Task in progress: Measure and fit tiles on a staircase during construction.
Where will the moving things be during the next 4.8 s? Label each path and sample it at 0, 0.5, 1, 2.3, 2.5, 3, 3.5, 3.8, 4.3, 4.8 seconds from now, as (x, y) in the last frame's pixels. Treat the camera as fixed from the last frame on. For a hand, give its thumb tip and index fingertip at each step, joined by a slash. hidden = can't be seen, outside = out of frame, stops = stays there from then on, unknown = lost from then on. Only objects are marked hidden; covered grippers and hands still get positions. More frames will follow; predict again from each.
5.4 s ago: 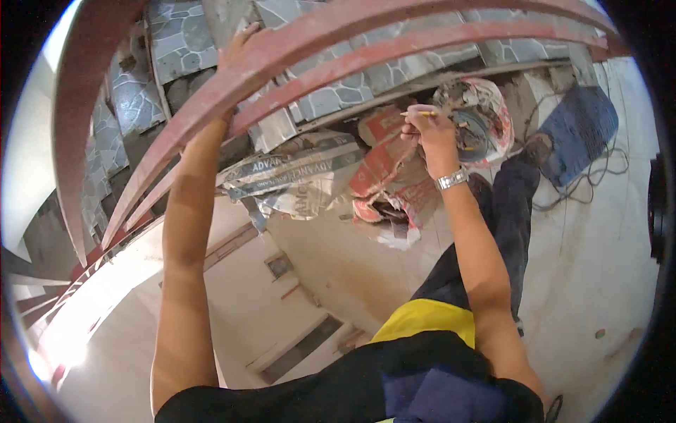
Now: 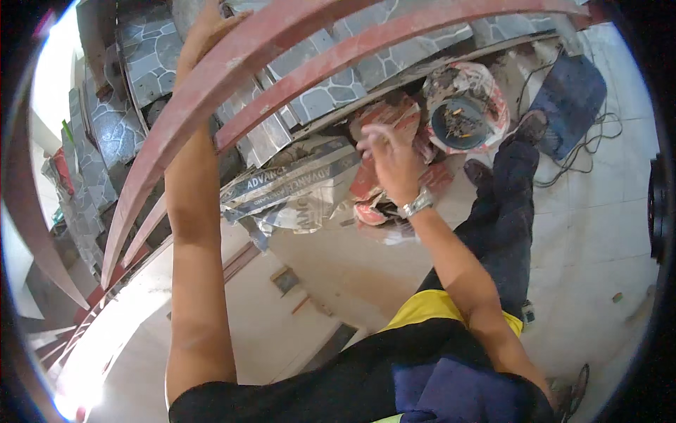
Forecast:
grey stone-pattern tile: (245, 108) (241, 103) (265, 157) (413, 289) (372, 253) (371, 188) (364, 180) (361, 163) (346, 158) (341, 159)
right hand: (364, 135)/(361, 126) (283, 133)/(292, 144) (311, 192)/(318, 191) (517, 126)/(509, 120) outside (436, 15)/outside (439, 17)/(417, 2) stops

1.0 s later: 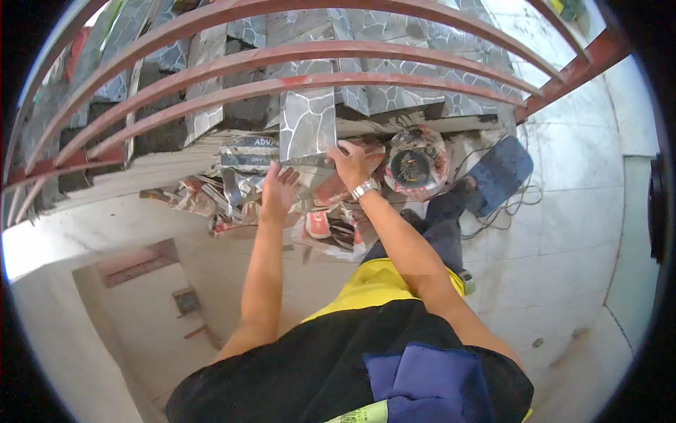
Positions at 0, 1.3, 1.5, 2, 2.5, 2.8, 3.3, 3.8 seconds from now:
grey stone-pattern tile: (308, 114) (393, 210) (359, 196) (364, 162) (362, 155) (362, 147) (348, 145) (344, 145)
left hand: (274, 160)/(283, 160) (408, 223)/(398, 222) (380, 204)/(366, 208) (367, 164)/(352, 172) (365, 159)/(345, 177) (365, 150)/(345, 165) (353, 152)/(336, 161) (349, 150)/(333, 160)
right hand: (329, 147)/(329, 152) (458, 135)/(454, 135) (453, 83)/(445, 80) (432, 86)/(428, 73) stops

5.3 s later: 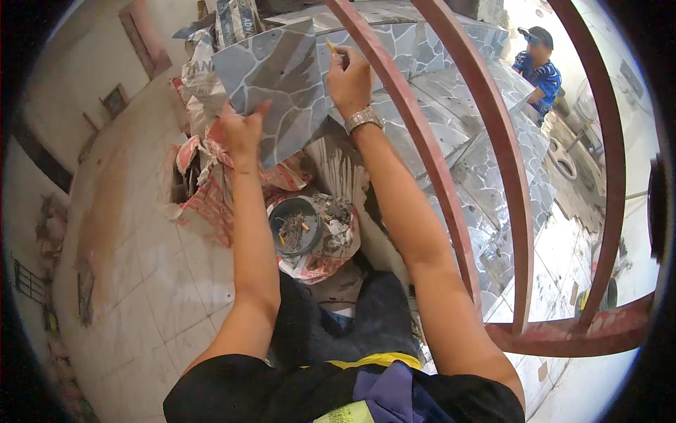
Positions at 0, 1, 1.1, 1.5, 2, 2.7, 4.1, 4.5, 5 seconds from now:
yellow pencil: (334, 50) (334, 99) (338, 104) hidden hidden hidden hidden (326, 46) (325, 63)
right hand: (334, 52)/(337, 48) (341, 104)/(342, 101) (343, 107)/(347, 105) (340, 104)/(344, 105) (337, 95)/(342, 93) (337, 103)/(340, 100) (336, 93)/(340, 93) (333, 43)/(332, 46) (333, 59)/(329, 60)

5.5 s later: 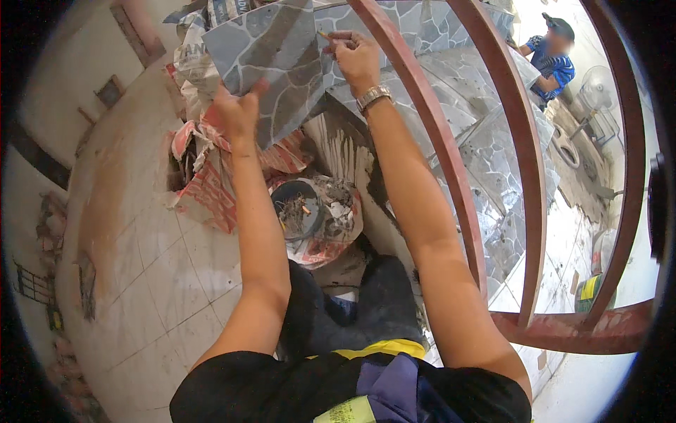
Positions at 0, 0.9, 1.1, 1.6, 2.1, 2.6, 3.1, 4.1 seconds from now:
grey stone-pattern tile: (267, 67) (270, 64) (274, 62) (202, 91) (188, 53) (253, 13) outside outside
yellow pencil: (326, 37) (337, 23) (339, 20) (475, 169) (475, 158) (473, 158) stops
left hand: (268, 73)/(242, 61) (269, 75)/(246, 63) (272, 70)/(246, 60) (169, 104)/(167, 100) (157, 74)/(163, 61) (230, 9)/(231, 12) outside outside/(278, 5)
right hand: (337, 37)/(332, 35) (334, 57)/(335, 56) (346, 19)/(342, 18) (471, 193)/(464, 180) (462, 174)/(466, 160) (466, 173)/(464, 161) (461, 172)/(458, 160) (464, 174)/(459, 161)

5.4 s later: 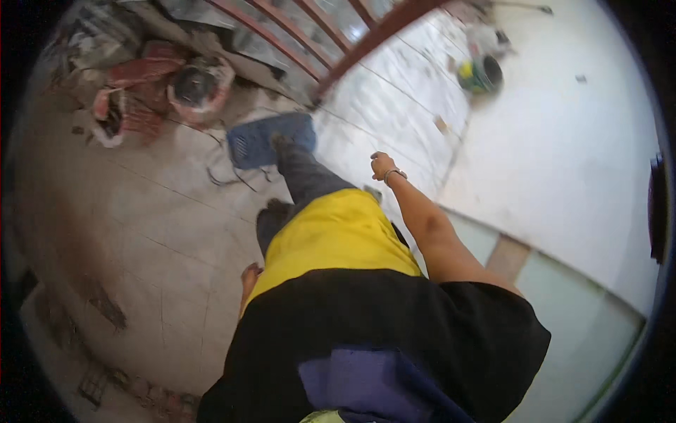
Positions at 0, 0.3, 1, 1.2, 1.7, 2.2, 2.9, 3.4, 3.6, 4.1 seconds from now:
left hand: (255, 262)/(256, 258) (215, 296)/(218, 295) (332, 198)/(324, 191) (334, 206)/(326, 199) (431, 68)/(423, 73) (467, 54)/(457, 46) (461, 10)/(450, 10) (502, 6)/(500, 10) outside (173, 5)/(164, 12)
right hand: (369, 166)/(373, 160) (417, 229)/(417, 230) (452, 193)/(456, 195) (460, 163)/(458, 169) (496, 117)/(491, 116) (477, 53)/(475, 56) (475, 26)/(466, 26) outside outside outside

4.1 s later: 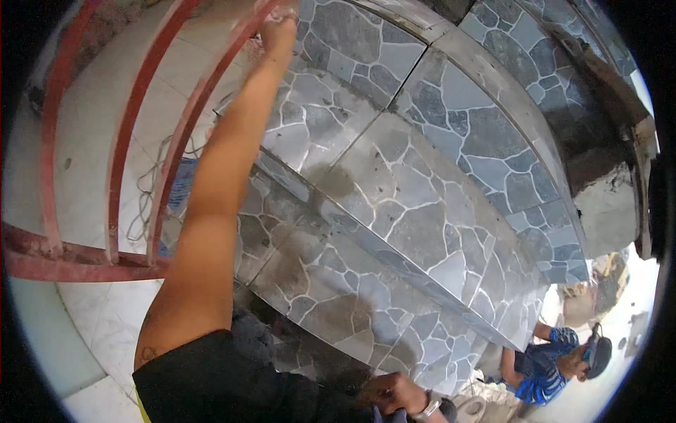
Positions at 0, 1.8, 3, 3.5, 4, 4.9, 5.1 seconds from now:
yellow pencil: hidden hidden (444, 33) (461, 39) (484, 50) (464, 43) (464, 42)
left hand: (292, 5)/(285, 0) (293, 45)/(284, 24) (303, 35)/(293, 26) (302, 45)/(293, 26) (348, 58)/(340, 41) (293, 34)/(295, 34) (325, 40)/(316, 24)
right hand: (373, 390)/(367, 382) (429, 60)/(445, 41) (428, 58)/(450, 40) (417, 57)/(439, 39) (448, 69)/(466, 51) (422, 60)/(439, 39) (443, 61)/(461, 42)

